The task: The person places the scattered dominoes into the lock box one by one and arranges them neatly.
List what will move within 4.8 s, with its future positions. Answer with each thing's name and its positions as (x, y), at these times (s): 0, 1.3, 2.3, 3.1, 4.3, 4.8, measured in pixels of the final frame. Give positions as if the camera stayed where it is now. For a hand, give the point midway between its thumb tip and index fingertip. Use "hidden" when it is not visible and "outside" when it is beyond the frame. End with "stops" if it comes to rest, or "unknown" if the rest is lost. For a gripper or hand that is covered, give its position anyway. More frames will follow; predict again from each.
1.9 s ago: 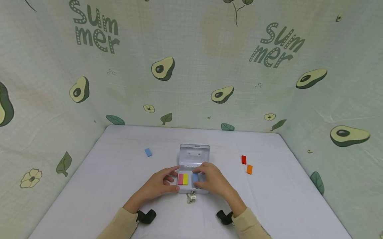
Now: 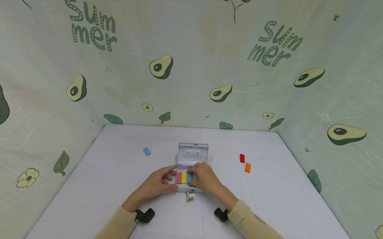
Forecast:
right hand: (188, 181) (187, 181) (221, 164) (242, 158) (244, 161) (244, 160)

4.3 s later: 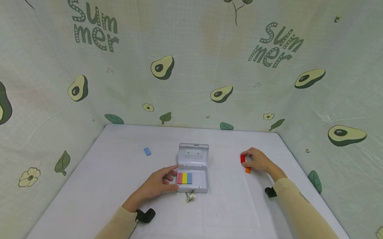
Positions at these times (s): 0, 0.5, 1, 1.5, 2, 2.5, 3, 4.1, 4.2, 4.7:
red domino: (243, 159) (243, 159) (243, 159) (241, 158) (234, 157) (223, 159) (213, 163) (200, 171) (200, 171) (198, 173)
right hand: (244, 161) (244, 161) (245, 161) (242, 161) (235, 159) (223, 162) (213, 166) (200, 175) (199, 175) (197, 177)

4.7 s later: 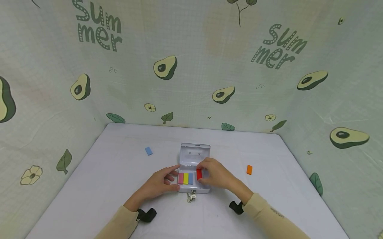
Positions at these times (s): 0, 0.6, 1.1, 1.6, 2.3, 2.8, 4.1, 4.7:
right hand: (198, 178) (197, 180) (195, 181) (195, 181) (194, 182) (194, 183) (211, 174) (238, 172)

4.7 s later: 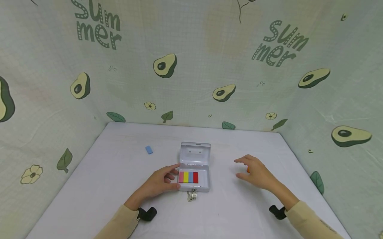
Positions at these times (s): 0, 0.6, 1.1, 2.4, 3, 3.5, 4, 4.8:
orange domino: (250, 168) (250, 168) (250, 168) (250, 168) (248, 170) (242, 171) (233, 171) (217, 169)
right hand: (238, 171) (251, 169) (253, 171) (253, 172) (251, 173) (244, 174) (235, 174) (219, 172)

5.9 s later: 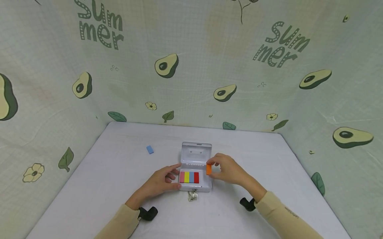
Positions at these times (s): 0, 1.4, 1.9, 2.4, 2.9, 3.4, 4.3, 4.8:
orange domino: (209, 169) (204, 172) (203, 174) (202, 176) stops
right hand: (209, 173) (205, 176) (204, 177) (202, 179) stops

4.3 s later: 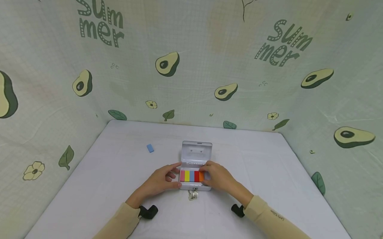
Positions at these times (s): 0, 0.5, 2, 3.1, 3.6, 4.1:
right hand: (202, 180) (202, 180) (206, 175) (211, 174) stops

